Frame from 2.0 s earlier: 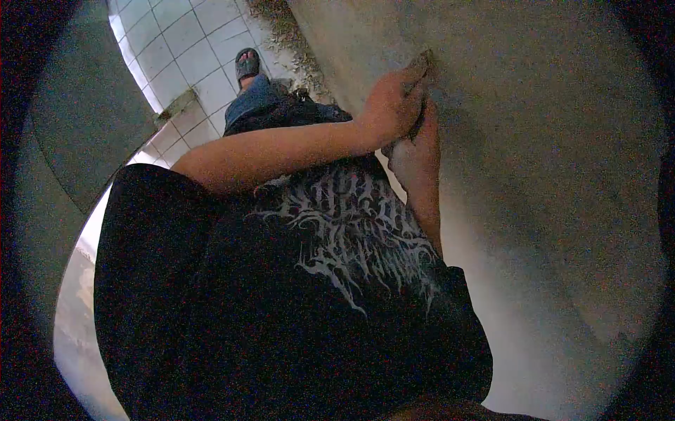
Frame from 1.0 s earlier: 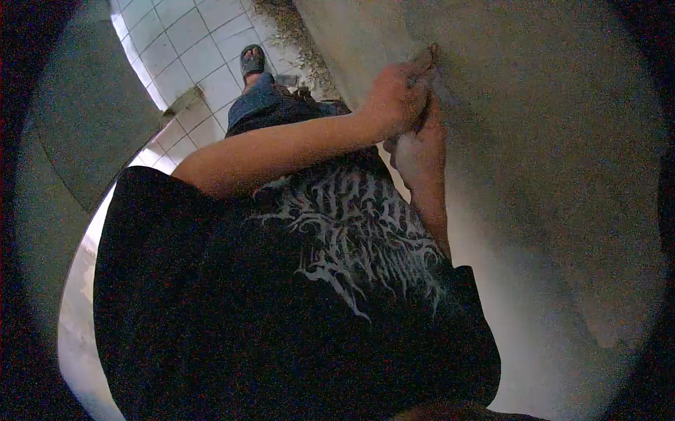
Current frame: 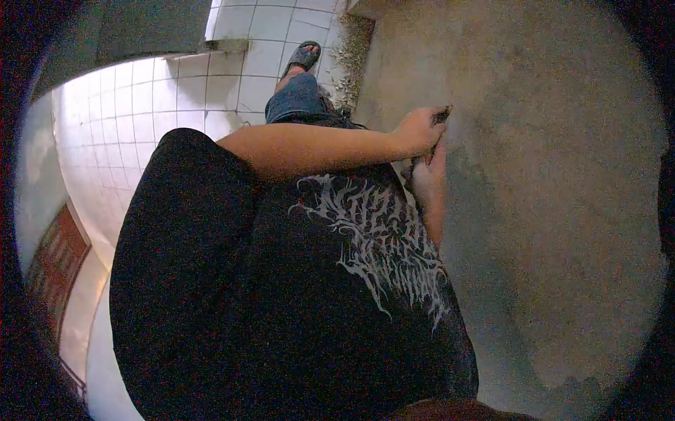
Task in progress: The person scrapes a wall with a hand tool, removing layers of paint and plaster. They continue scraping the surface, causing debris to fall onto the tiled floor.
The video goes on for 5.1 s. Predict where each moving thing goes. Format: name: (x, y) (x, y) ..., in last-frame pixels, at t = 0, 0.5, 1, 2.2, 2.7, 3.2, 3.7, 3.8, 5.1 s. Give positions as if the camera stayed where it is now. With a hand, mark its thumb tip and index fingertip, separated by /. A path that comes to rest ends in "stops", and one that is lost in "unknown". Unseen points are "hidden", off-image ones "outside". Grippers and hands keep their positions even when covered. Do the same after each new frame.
metal paint scraper: (436, 137) (445, 153) (492, 193) (507, 179) (522, 183) (525, 186) (528, 158) (524, 154) (500, 148)
left hand: (445, 128)/(444, 113) (452, 142)/(457, 128) (501, 191)/(507, 170) (517, 169)/(519, 154) (533, 178)/(537, 160) (536, 181)/(542, 160) (536, 152)/(536, 131) (534, 145)/(535, 126) (510, 142)/(512, 133)
right hand: (422, 144)/(440, 127) (427, 155)/(442, 144) (471, 201)/(501, 192) (494, 181)/(503, 168) (510, 187)/(519, 177) (516, 189)/(523, 177) (526, 157)/(528, 152) (523, 149)/(529, 142) (474, 148)/(487, 149)

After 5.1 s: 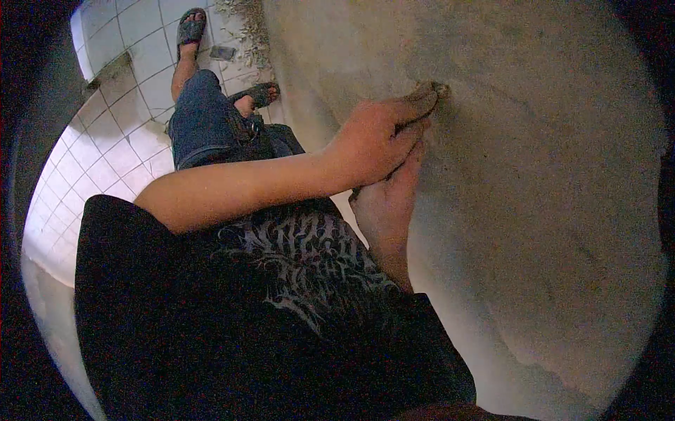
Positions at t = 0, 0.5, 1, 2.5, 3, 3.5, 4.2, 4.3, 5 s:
metal paint scraper: (411, 132) (412, 139) (406, 145) (455, 122) (453, 131) (431, 155) (451, 74) (454, 91) (451, 77)
left hand: (423, 128)/(429, 102) (425, 134)/(431, 106) (419, 136)/(428, 112) (480, 113)/(481, 88) (479, 116)/(482, 87) (452, 146)/(455, 117) (463, 54)/(468, 37) (466, 72)/(471, 55) (482, 58)/(466, 41)
right hand: (372, 146)/(397, 126) (381, 160)/(398, 136) (378, 159)/(394, 135) (414, 146)/(435, 115) (429, 159)/(445, 121) (401, 177)/(440, 136) (425, 107)/(453, 64) (420, 114)/(459, 71) (424, 85)/(460, 50)

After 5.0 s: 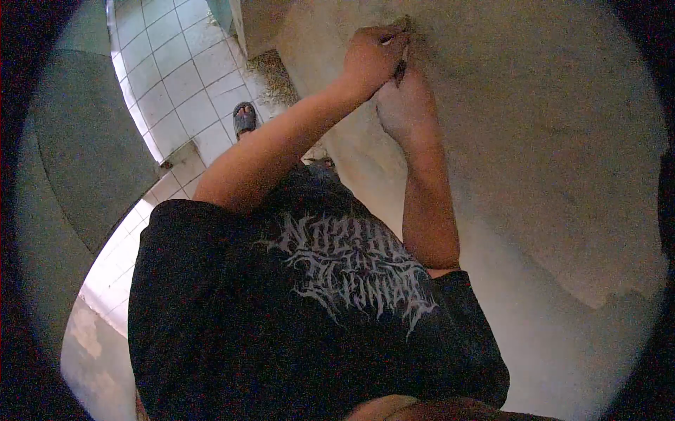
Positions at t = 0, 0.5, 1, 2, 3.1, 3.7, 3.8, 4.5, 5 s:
left hand: (409, 37)/(403, 36) (401, 40)/(399, 37) (395, 35)/(394, 35) (398, 51)/(399, 48) (402, 54)/(402, 49) (412, 52)/(414, 45) (410, 48)/(412, 41) (414, 38)/(413, 38) (423, 66)/(423, 66)
right hand: (380, 71)/(396, 42) (382, 73)/(394, 48) (385, 70)/(391, 50) (381, 87)/(395, 70) (386, 81)/(404, 55) (395, 76)/(409, 44) (389, 73)/(410, 40) (391, 61)/(415, 26) (385, 80)/(408, 40)

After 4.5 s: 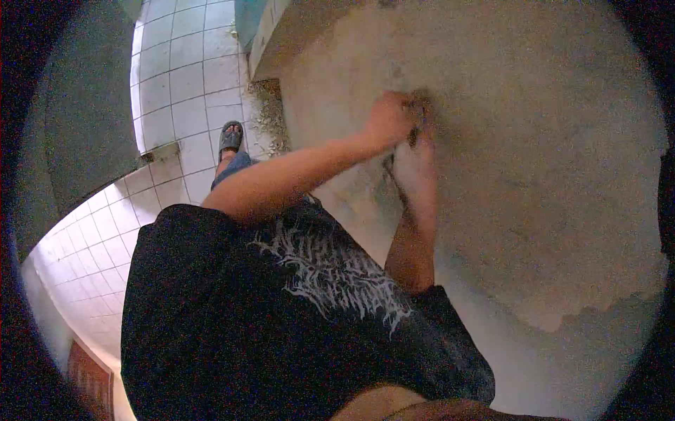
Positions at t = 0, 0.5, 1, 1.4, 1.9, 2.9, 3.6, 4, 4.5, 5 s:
metal paint scraper: (415, 123) (412, 125) (412, 139) (413, 127) (413, 131) (414, 147) (390, 203) stops
left hand: (420, 108)/(418, 108) (421, 132)/(419, 132) (413, 125)/(413, 114) (417, 107)/(417, 100) (419, 116)/(420, 102) (416, 134)/(412, 126) (399, 192)/(400, 170) (400, 201)/(399, 188) (402, 197)/(404, 178) (399, 197)/(402, 177)
right hand: (400, 124)/(425, 100) (395, 139)/(418, 110) (397, 140)/(423, 113) (390, 142)/(411, 120) (396, 145)/(424, 119) (403, 160)/(432, 136) (375, 211)/(389, 198) (386, 209)/(397, 198) (390, 213)/(396, 204) (386, 211)/(390, 204)

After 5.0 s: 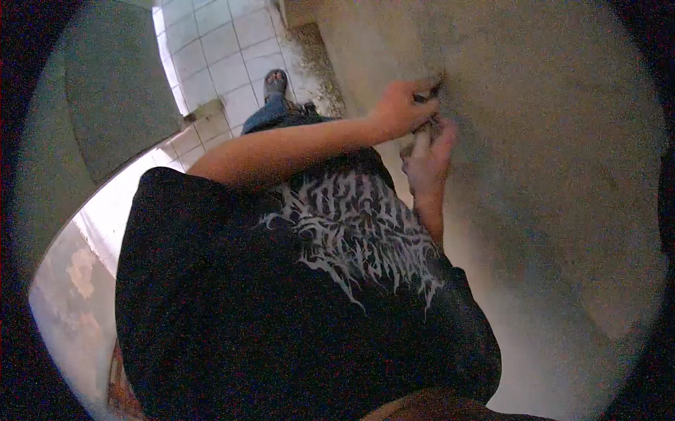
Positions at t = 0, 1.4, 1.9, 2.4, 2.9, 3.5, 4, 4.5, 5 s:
metal paint scraper: (426, 116) (420, 61) (418, 84) (441, 123) (442, 129) (436, 104) (443, 76) (444, 80) (434, 75)
left hand: (435, 104)/(439, 83) (322, 57)/(321, 45) (426, 84)/(423, 79) (445, 119)/(435, 102) (446, 110)/(433, 90) (443, 105)/(441, 84) (446, 80)/(443, 55) unknown
right hand: (422, 125)/(429, 119) (423, 76)/(415, 65) (429, 97)/(413, 95) (445, 142)/(436, 128) (444, 134)/(450, 119) (437, 102)/(441, 94) (448, 84)/(447, 76) (455, 77)/(457, 63) (446, 62)/(441, 53)

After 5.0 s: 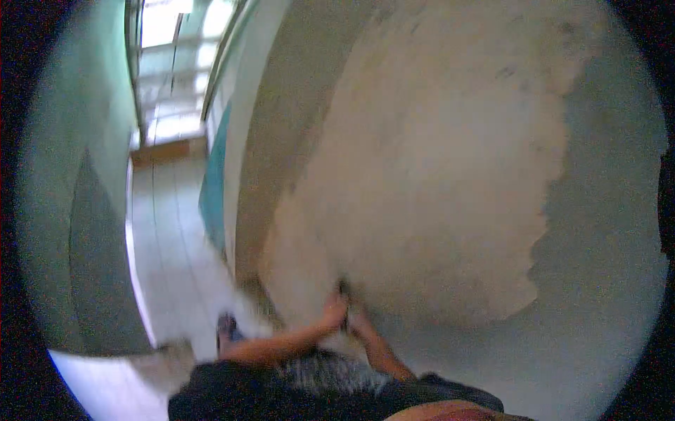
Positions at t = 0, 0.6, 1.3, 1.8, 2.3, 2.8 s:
metal paint scraper: (344, 302) (342, 312) (341, 322) stops
left hand: (347, 294)/(340, 283) (344, 306)/(342, 297) (341, 317)/(341, 311) stops
right hand: (345, 292)/(343, 287) (342, 313)/(343, 308) (337, 318)/(334, 319) (340, 322)/(342, 319) (335, 325)/(336, 325) (339, 325)/(338, 323)

